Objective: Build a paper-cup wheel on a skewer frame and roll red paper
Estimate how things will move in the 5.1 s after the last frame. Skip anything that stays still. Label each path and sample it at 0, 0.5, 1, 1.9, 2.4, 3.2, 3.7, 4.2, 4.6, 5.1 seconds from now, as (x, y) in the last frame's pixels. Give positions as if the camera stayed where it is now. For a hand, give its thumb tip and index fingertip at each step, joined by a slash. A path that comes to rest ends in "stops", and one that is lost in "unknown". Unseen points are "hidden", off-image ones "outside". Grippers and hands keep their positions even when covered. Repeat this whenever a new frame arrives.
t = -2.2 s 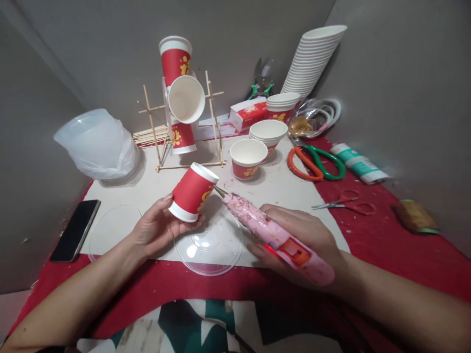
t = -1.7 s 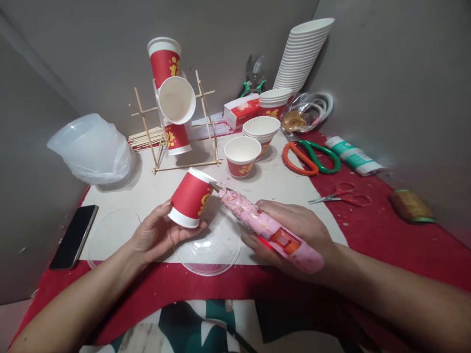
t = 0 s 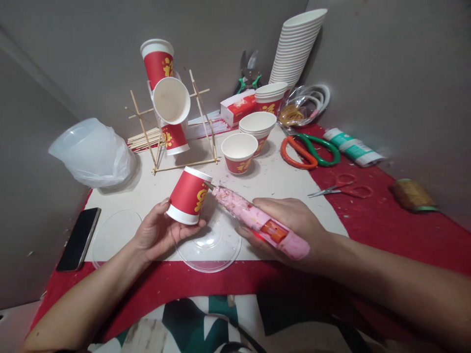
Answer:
red paper cup: (189, 195) (186, 191) (154, 189) (142, 201) stops
pink hot glue gun: (259, 222) (261, 226) (255, 211) (292, 226) (429, 139) (246, 213) (255, 216) stops
left hand: (173, 201)/(189, 194) (170, 197)/(183, 186) (143, 180)/(144, 185) (169, 202)/(168, 196) (228, 178)/(206, 200) (141, 183)/(139, 188) (149, 189)/(152, 197) (194, 203)/(198, 190) (196, 192)/(202, 175) (204, 179)/(198, 170)
right hand: (238, 226)/(258, 233) (237, 229)/(259, 236) (246, 223)/(263, 223) (282, 241)/(280, 231) (327, 160)/(323, 154) (255, 221)/(256, 213) (261, 154)/(257, 148) (225, 126)/(226, 126) (223, 137)/(226, 133) (224, 134)/(226, 130)

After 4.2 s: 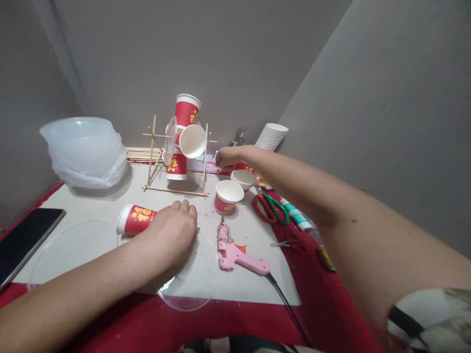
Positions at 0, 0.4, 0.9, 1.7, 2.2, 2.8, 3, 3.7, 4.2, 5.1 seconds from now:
long translucent glue stick: hidden hidden hidden hidden hidden (237, 160) (260, 153) (291, 146) (312, 148) (278, 196)
left hand: (187, 229)/(190, 217) (189, 219)/(195, 204) (196, 209)/(191, 198) (201, 211)/(190, 193) (201, 211)/(190, 193) (201, 211)/(190, 193) (203, 208)/(191, 196) (207, 185)/(197, 178) (211, 188)/(203, 176) (233, 219)/(225, 216)
right hand: (220, 169)/(221, 170) (215, 176)/(217, 174) (216, 174)/(218, 172) (224, 174)/(222, 173) (229, 172)/(228, 172) (246, 156)/(247, 155) (267, 145)/(267, 144) (307, 134)/(316, 139) (348, 138)/(353, 145) (309, 227)/(297, 214)

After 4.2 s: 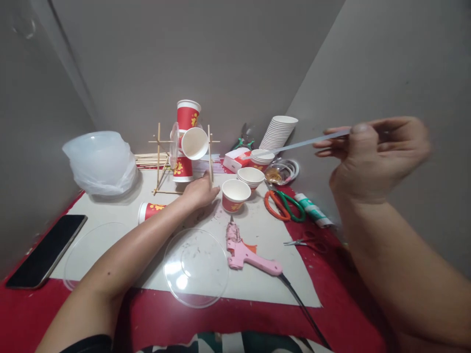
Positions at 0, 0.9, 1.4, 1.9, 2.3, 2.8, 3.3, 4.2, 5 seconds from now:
pink hot glue gun: (244, 254) (244, 254) (244, 247) (278, 226) (266, 223) (270, 224) (275, 223) (277, 223) (266, 231)
long translucent glue stick: (316, 140) (276, 193) (137, 219) outside outside outside outside outside outside
left hand: (217, 188)/(209, 176) (233, 218)/(227, 215) (220, 236)/(212, 236) (239, 352)/outside outside (245, 327)/outside (249, 308)/(266, 334) (304, 313)/(265, 295) (290, 305)/(271, 296)
right hand: (354, 127)/(362, 133) (307, 223)/(296, 211) (249, 259)/(248, 248) (258, 248)/(262, 242) (250, 245)/(256, 240) (252, 242)/(260, 239) (255, 239)/(267, 238) (258, 237)/(275, 239) (246, 249)/(272, 256)

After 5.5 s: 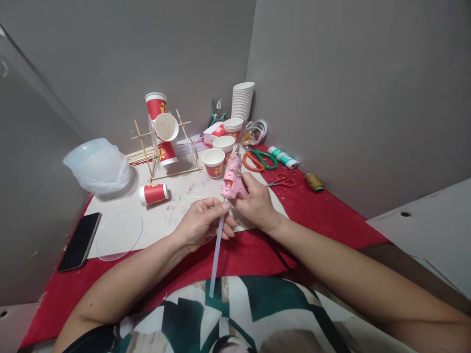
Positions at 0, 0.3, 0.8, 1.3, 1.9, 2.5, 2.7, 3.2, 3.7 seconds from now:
pink hot glue gun: (233, 175) (232, 175) (229, 177) (231, 176) (235, 178) (223, 200) (222, 201) (225, 199) (233, 192)
long translucent glue stick: (218, 248) (217, 254) (219, 260) (218, 252) (346, 228) (275, 272) (277, 270) (278, 273) (323, 242)
left hand: (238, 205)/(226, 215) (236, 205)/(227, 215) (234, 204)/(233, 213) (233, 200)/(238, 214) (236, 218)/(235, 225) (260, 245)/(270, 246) (252, 243)/(263, 242) (248, 238)/(261, 239) (262, 277)/(272, 265)
right hand: (227, 191)/(238, 190) (226, 190)/(239, 191) (222, 193)/(236, 193) (224, 192)/(237, 191) (224, 190)/(229, 195) (213, 216)/(225, 212) (212, 217)/(226, 214) (215, 216)/(228, 213) (220, 207)/(222, 207)

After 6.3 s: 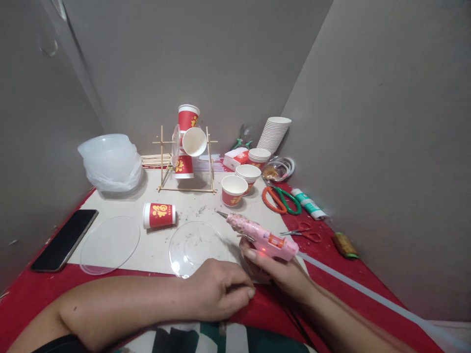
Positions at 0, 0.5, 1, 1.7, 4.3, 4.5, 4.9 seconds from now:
long translucent glue stick: hidden (374, 300) (384, 309) (367, 291) hidden hidden hidden
left hand: (253, 292)/(248, 300) (253, 259)/(241, 279) (251, 254)/(245, 279) (249, 252)/(246, 284) unknown

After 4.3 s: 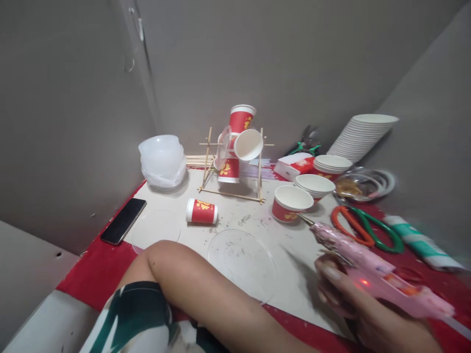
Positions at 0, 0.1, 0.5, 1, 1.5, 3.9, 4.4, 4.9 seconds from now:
red paper cup: (202, 212) (202, 212) (202, 212) (203, 207) (237, 219) (217, 208) stops
pink hot glue gun: hidden hidden hidden (354, 260) (369, 262) hidden hidden (334, 247)

